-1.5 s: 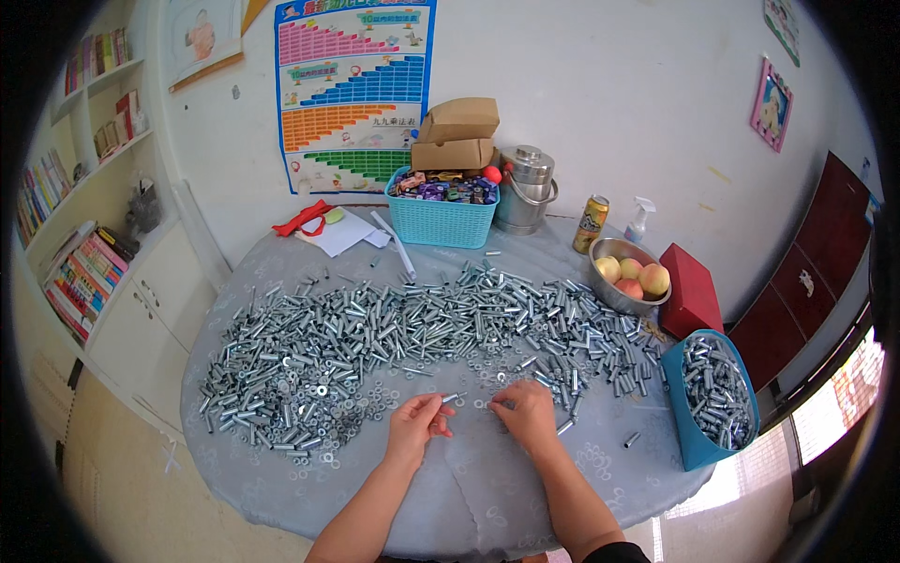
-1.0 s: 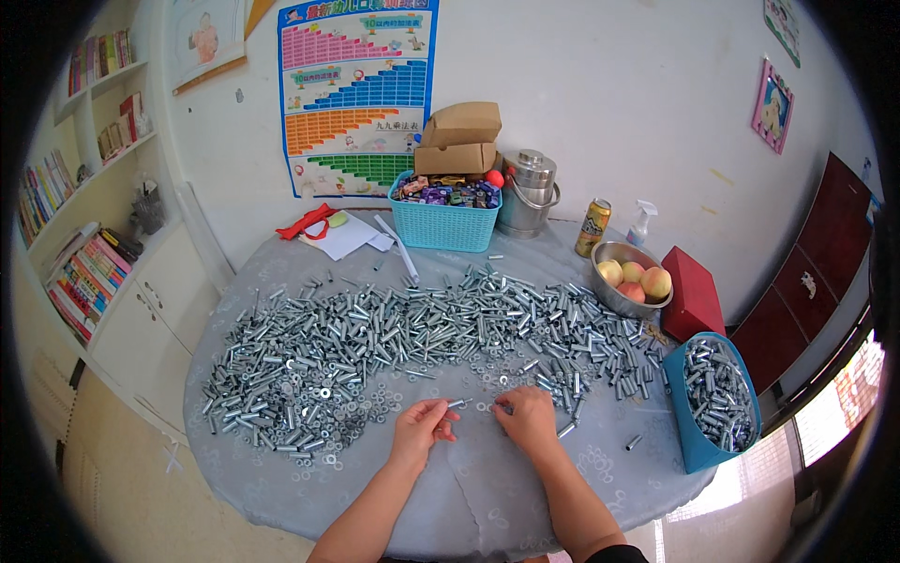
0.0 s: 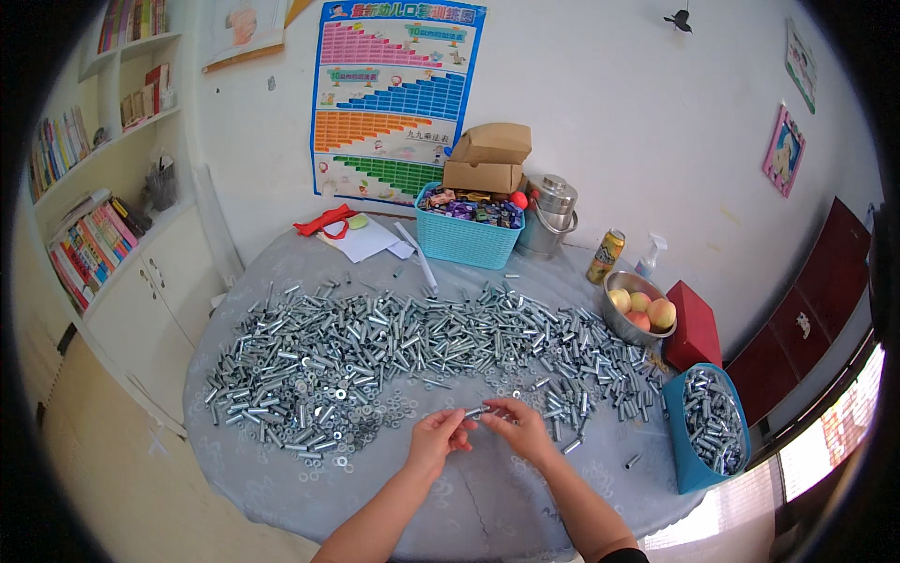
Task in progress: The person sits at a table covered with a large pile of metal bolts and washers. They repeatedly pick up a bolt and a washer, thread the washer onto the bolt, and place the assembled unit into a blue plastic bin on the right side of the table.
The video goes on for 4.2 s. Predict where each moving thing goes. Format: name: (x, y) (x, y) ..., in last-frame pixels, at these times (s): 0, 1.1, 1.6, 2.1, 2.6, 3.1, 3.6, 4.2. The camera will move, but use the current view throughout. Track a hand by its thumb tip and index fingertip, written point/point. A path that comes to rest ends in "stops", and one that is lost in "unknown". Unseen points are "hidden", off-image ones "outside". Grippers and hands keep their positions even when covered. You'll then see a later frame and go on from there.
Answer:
silver sleeve anchor bolt: (474, 412) (474, 416) (477, 420) (474, 417) (470, 416) (484, 422) (548, 397) hidden
left hand: (459, 413)/(466, 416) (460, 412)/(466, 419) (462, 416)/(470, 421) (457, 414)/(464, 420) (455, 413)/(461, 417) (469, 419)/(472, 415) (453, 406)/(450, 398) (357, 369)/(363, 361)
right hand: (488, 416)/(487, 404) (492, 420)/(491, 410) (492, 421)/(493, 417) (505, 408)/(492, 420) (497, 418)/(485, 422) (485, 428)/(482, 415) (555, 399)/(554, 393) (505, 410)/(501, 403)

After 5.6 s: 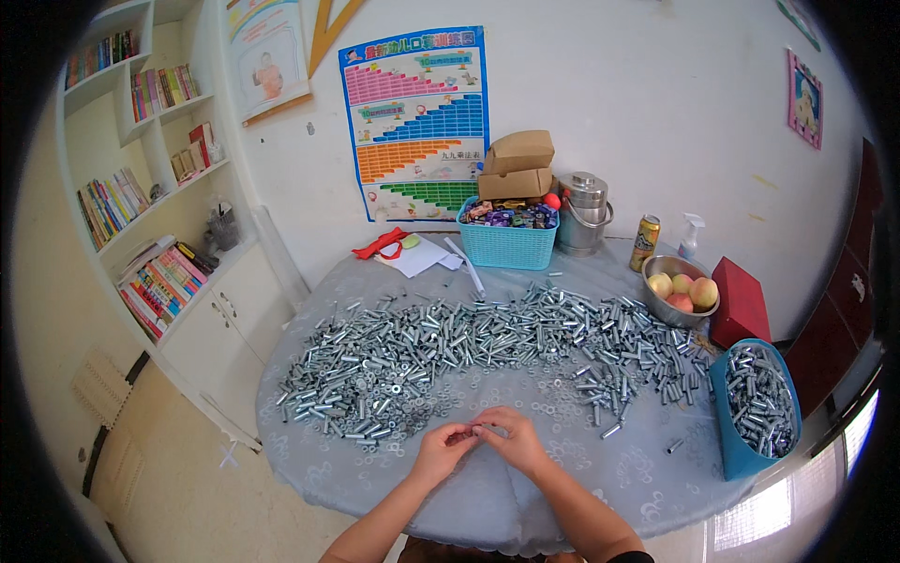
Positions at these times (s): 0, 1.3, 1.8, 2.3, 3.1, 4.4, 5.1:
silver sleeve anchor bolt: (467, 434) (456, 421) (455, 424) (460, 421) (464, 422) (449, 411) (467, 421)
small hex nut: hidden hidden hidden hidden hidden (463, 400) (481, 417)
left hand: (476, 440)/(474, 429) (442, 422)/(442, 418) (442, 424)/(442, 421) (448, 426)/(453, 422) (452, 427)/(455, 424) (435, 419)/(440, 417) (452, 427)/(456, 428)
right hand: (479, 430)/(477, 416) (473, 421)/(473, 417) (471, 423)/(472, 414) (516, 405)/(519, 397) (532, 405)/(535, 399) (463, 406)/(462, 396) (485, 423)/(482, 410)

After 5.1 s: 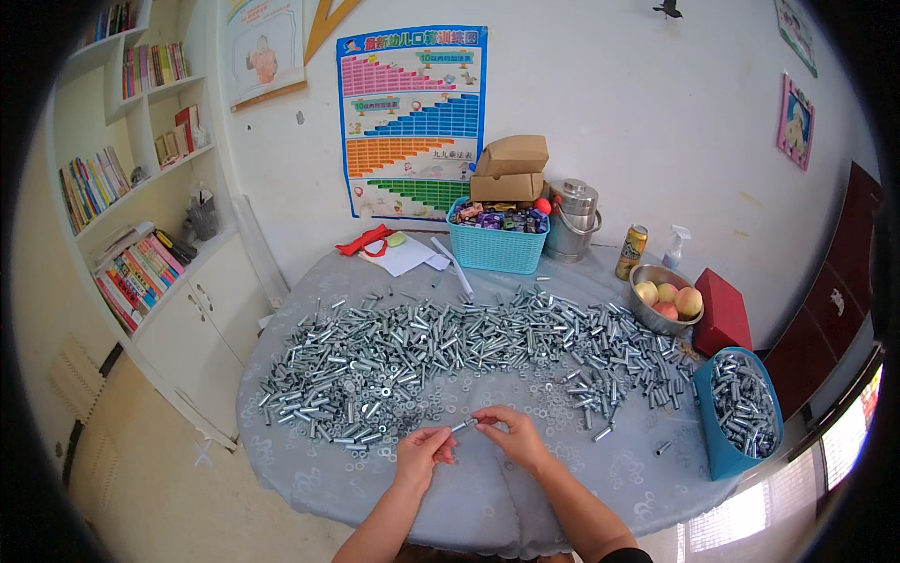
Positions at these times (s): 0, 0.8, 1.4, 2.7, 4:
silver sleeve anchor bolt: hidden hidden hidden (373, 411) (452, 431)
left hand: (444, 431)/(448, 432) (446, 433)/(448, 433) (453, 436)/(455, 433) (366, 416)/(369, 411) (445, 441)/(441, 431)
right hand: (479, 427)/(475, 414) (491, 419)/(483, 434) (481, 428)/(473, 418) (489, 375)/(492, 366) (475, 429)/(473, 420)

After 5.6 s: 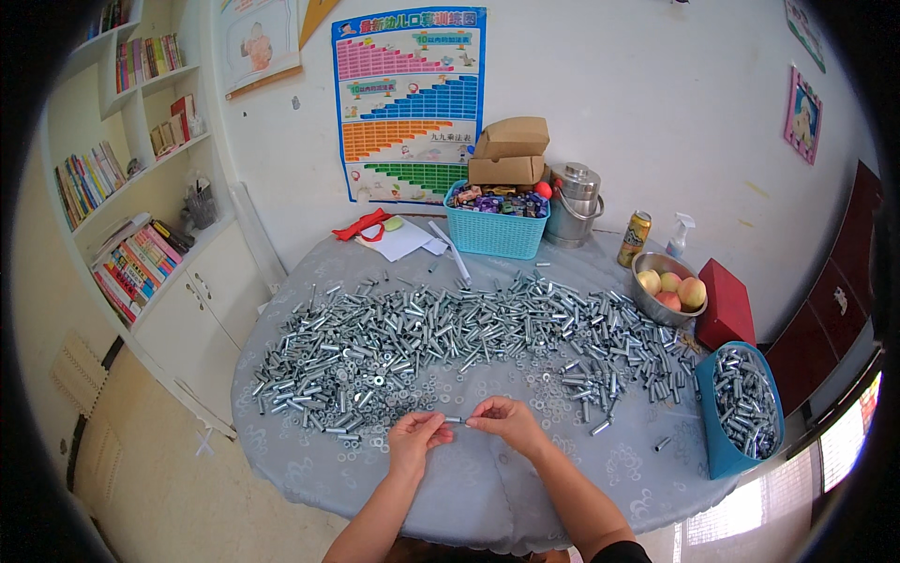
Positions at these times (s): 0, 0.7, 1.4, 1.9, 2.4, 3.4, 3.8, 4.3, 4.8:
silver sleeve anchor bolt: (453, 419) (463, 415) (457, 414) (443, 407) (446, 407) (452, 415) (460, 416) (572, 368) hidden
small hex nut: hidden hidden hidden (475, 386) (469, 389) (466, 413) (472, 414) hidden hidden
left hand: (436, 416)/(437, 416) (445, 420)/(449, 419) (441, 419)/(445, 419) (428, 412)/(433, 411) (431, 413)/(435, 413) (436, 417)/(439, 416) (443, 420)/(444, 416) (443, 420)/(447, 414) (398, 421)/(394, 413)
right hand: (472, 421)/(472, 415) (509, 394)/(513, 385) (477, 410)/(478, 404) (472, 393)/(480, 383) (468, 394)/(470, 385) (482, 406)/(471, 413) (480, 410)/(472, 404) (568, 373)/(573, 359) (551, 378)/(552, 367)

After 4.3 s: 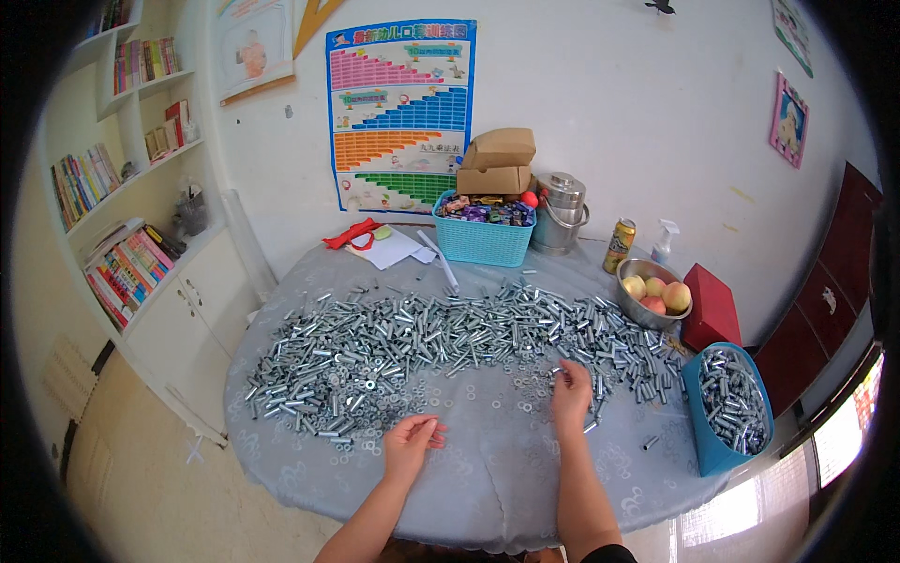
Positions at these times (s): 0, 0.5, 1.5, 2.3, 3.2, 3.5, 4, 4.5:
silver sleeve anchor bolt: hidden (384, 423) (389, 418) (440, 432) (436, 427) (439, 426) stops
flat metal washer: hidden hidden hidden hidden (496, 404) (457, 425) (451, 422) hidden
left hand: (433, 423)/(437, 418) (389, 425)/(385, 417) (386, 423)/(385, 414) (447, 438)/(443, 426) (427, 428)/(426, 420) (427, 427)/(427, 423) (429, 428)/(432, 425) (430, 430)/(433, 426)
right hand: (555, 377)/(559, 363) (537, 382)/(539, 371) (481, 379)/(482, 372) (463, 422)/(460, 412) (492, 410)/(495, 401) (465, 422)/(461, 416) (456, 426)/(455, 417) (499, 403)/(500, 397)

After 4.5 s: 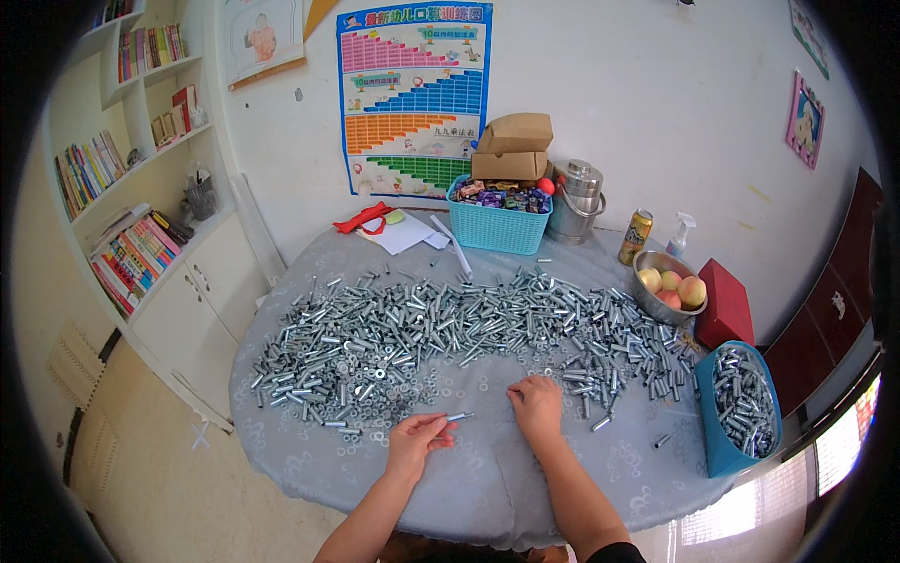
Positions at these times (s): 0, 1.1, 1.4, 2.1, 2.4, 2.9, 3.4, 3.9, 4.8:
small hex nut: hidden hidden hidden hidden (538, 370) (514, 363) (467, 414) (470, 415) (463, 414)
right hand: (511, 395)/(513, 388) (474, 412)/(473, 409) (471, 418)/(471, 410) (546, 387)/(546, 379) (536, 375)/(540, 366) (507, 370)/(514, 363) (473, 420)/(471, 407) (478, 411)/(476, 421) (483, 410)/(472, 419)

